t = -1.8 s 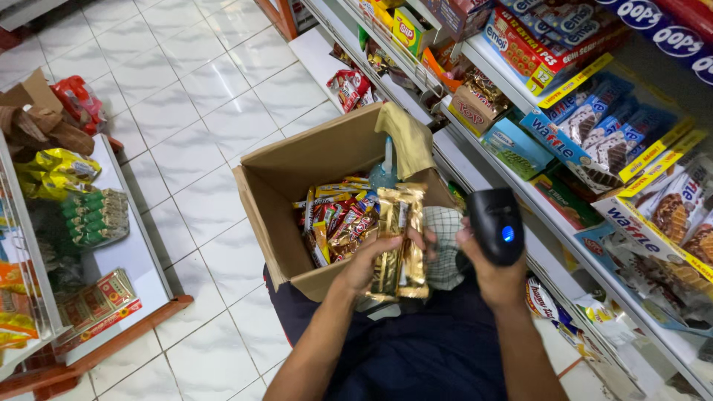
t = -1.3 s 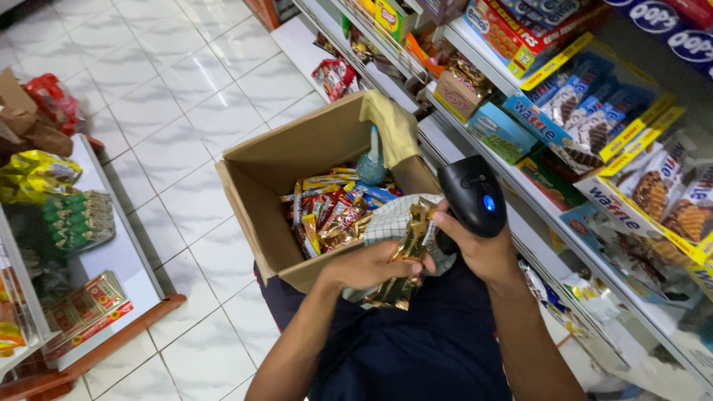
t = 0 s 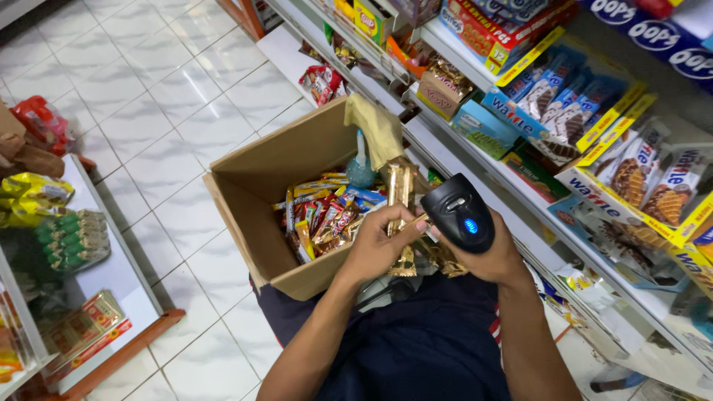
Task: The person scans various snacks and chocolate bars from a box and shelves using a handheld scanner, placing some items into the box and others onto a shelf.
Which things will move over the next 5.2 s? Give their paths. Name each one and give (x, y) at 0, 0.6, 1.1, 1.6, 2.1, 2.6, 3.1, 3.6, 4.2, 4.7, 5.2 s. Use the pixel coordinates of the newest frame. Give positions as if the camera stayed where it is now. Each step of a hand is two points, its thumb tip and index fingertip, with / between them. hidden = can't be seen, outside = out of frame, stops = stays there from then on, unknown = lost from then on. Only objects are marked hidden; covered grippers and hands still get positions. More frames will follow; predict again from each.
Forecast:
black handheld barcode scanner: (458, 214) (459, 249) (507, 232) (626, 281) (621, 291) (597, 262) (624, 270) outside outside outside (675, 28)
gold Top chocolate bar: (437, 243) (434, 189) (477, 202) (608, 244) (577, 250) (556, 218) (576, 233) outside outside (708, 297) outside
gold Top chocolate bar: (400, 212) (381, 188) (414, 191) (556, 239) (552, 227) (532, 196) (549, 168) (685, 200) outside (699, 231) outside
left hand: (423, 223)/(417, 228) (402, 193)/(405, 205) (457, 233)/(454, 230) (575, 289)/(589, 282) (583, 250)/(577, 243) (571, 226)/(564, 207) (579, 181)/(575, 185) outside/(712, 227) outside outside (477, 4)/outside
right hand: (431, 234)/(433, 206) (436, 267)/(436, 257) (475, 244)/(478, 222) (582, 291)/(608, 257) (571, 294)/(602, 268) (547, 267)/(585, 241) (569, 273)/(600, 250) (682, 339)/outside outside (684, 351)/outside (604, 49)/(630, 17)

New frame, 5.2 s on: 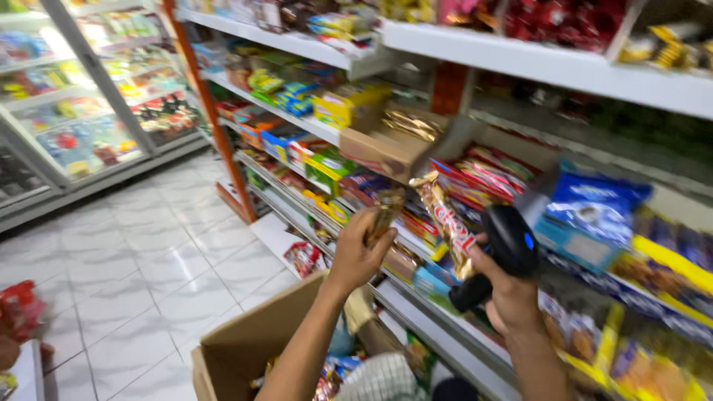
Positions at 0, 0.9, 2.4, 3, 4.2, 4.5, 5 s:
black handheld barcode scanner: (507, 243) (434, 131) (413, 170) (415, 168) (355, 299) (312, 343) (312, 358)
gold Top chocolate bar: (447, 224) (396, 138) (400, 132) (400, 132) hidden hidden hidden
gold Top chocolate bar: (384, 216) (375, 174) (385, 142) (386, 140) hidden hidden hidden
left hand: (393, 232)/(385, 216) (370, 186)/(372, 171) (391, 147)/(385, 147) (398, 147)/(393, 156) (306, 314)/(307, 308) (282, 384)/(279, 378) (293, 390)/(288, 383)
right hand: (474, 253)/(483, 236) (412, 144)/(415, 136) (388, 182)/(406, 166) (392, 176)/(410, 161) (332, 313)/(332, 298) (307, 366)/(319, 351) (320, 365)/(317, 356)

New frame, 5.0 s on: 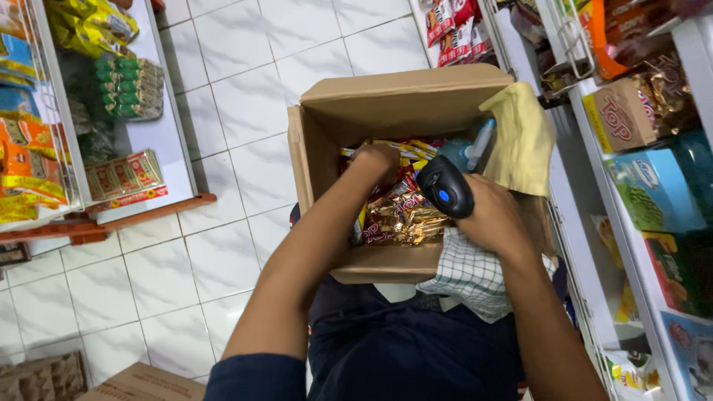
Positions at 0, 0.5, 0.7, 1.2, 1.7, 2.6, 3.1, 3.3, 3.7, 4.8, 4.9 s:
black handheld barcode scanner: (444, 187) (442, 185) (441, 184) (447, 177) (456, 158) (600, 220) (596, 300) (604, 323) (584, 321) (475, 332) (475, 327)
gold Top chocolate bar: hidden hidden hidden hidden (431, 216) (486, 231) (484, 341) (493, 357) (486, 352) (480, 244) (480, 241)
gold Top chocolate bar: hidden hidden hidden hidden hidden (424, 252) (475, 297) (470, 308) (455, 312) (394, 266) (396, 265)
left hand: (392, 178)/(388, 165) (397, 211)/(405, 181) (405, 192)/(406, 181) (405, 196)/(408, 189) (424, 205)/(429, 198) (450, 292)/(454, 232) (516, 330)/(512, 299) (513, 336)/(510, 317) (499, 330)/(499, 314) (413, 243)/(408, 235) (414, 242)/(406, 235)
right hand: (451, 202)/(452, 189) (452, 201)/(449, 182) (452, 201)/(448, 181) (455, 193)/(456, 178) (443, 179)/(456, 164) (530, 230)/(564, 201) (530, 311)/(555, 291) (534, 327)/(557, 305) (516, 329)/(542, 305) (433, 360)/(438, 332) (432, 355)/(437, 331)

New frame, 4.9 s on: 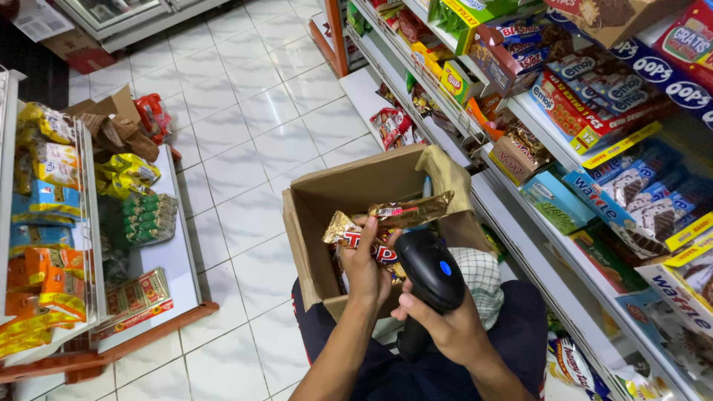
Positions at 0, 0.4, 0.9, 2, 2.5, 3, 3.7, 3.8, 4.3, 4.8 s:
black handheld barcode scanner: (430, 271) (449, 262) (488, 230) (494, 242) (494, 252) (497, 256) (494, 268) (480, 271) (481, 274) (521, 240)
gold Top chocolate bar: (412, 211) (409, 213) (448, 245) (456, 252) (441, 257) (435, 261) (441, 250) (434, 245) (415, 220) (444, 240)
gold Top chocolate bar: (364, 244) (370, 247) (416, 299) (402, 268) (415, 254) (453, 235) (456, 219) (457, 221) (457, 221) (476, 226)
left hand: (370, 222)/(366, 222) (377, 225)/(373, 223) (450, 296)/(449, 285) (406, 236)/(415, 241) (414, 225)/(431, 225) (444, 233)/(443, 233) (418, 223)/(422, 228) (421, 226)/(423, 231) (430, 231)/(429, 230) (466, 252)/(466, 246)
right hand: (406, 301)/(407, 287) (422, 289)/(424, 272) (459, 253)/(467, 236) (459, 263)/(474, 233) (462, 264)/(476, 254) (472, 279)/(485, 245) (465, 293)/(467, 281) (454, 295)/(456, 290) (456, 295)/(455, 289) (494, 254)/(497, 229)

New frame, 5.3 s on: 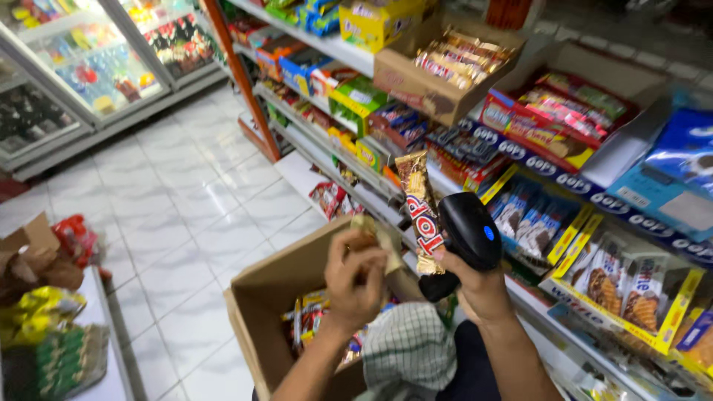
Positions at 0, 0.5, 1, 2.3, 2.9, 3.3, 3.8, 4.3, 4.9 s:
black handheld barcode scanner: (469, 232) (531, 80) (486, 40) (512, 46) (474, 60) (481, 90) (478, 98) (470, 111) (470, 110)
gold Top chocolate bar: (362, 236) (397, 156) (427, 86) (437, 86) hidden hidden hidden hidden hidden
gold Top chocolate bar: (422, 214) (470, 80) (443, 65) (450, 63) (429, 63) (448, 60) (448, 60) (447, 63) (458, 57)
left hand: (388, 255)/(387, 246) (423, 129)/(446, 109) (410, 122)/(424, 115) (422, 90)/(413, 76) (431, 85)/(428, 83) (442, 74)/(437, 70) (455, 69)/(437, 77) (463, 69)/(425, 102) (464, 67)/(430, 86)
right hand: (438, 257)/(448, 223) (491, 107)/(508, 78) (460, 66)/(467, 57) (480, 71)/(490, 63) (454, 80)/(481, 39) (453, 106)/(477, 80) (452, 111)/(473, 85) (451, 125)/(479, 87) (448, 123)/(477, 88)

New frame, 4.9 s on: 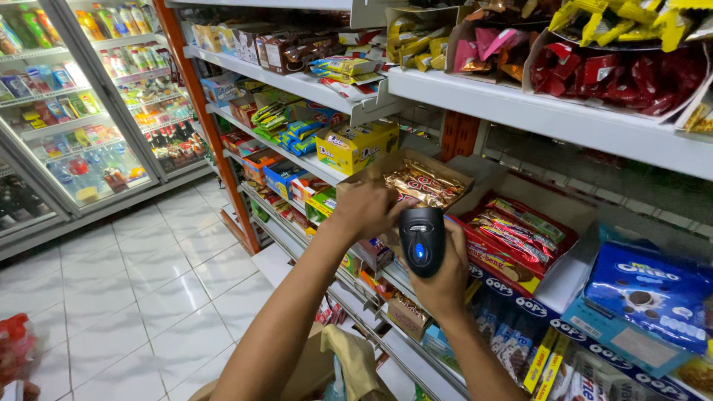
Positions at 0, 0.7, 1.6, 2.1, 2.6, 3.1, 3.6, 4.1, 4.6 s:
black handheld barcode scanner: (422, 241) (424, 240) (322, 375) outside outside outside outside (312, 387) (327, 400)
left hand: (414, 201)/(389, 211) (409, 203)/(389, 218) outside/(271, 398) outside outside outside outside outside outside
right hand: (404, 250)/(426, 222) (404, 250)/(427, 224) outside/(323, 365) outside outside outside outside outside/(309, 387) outside/(316, 399)

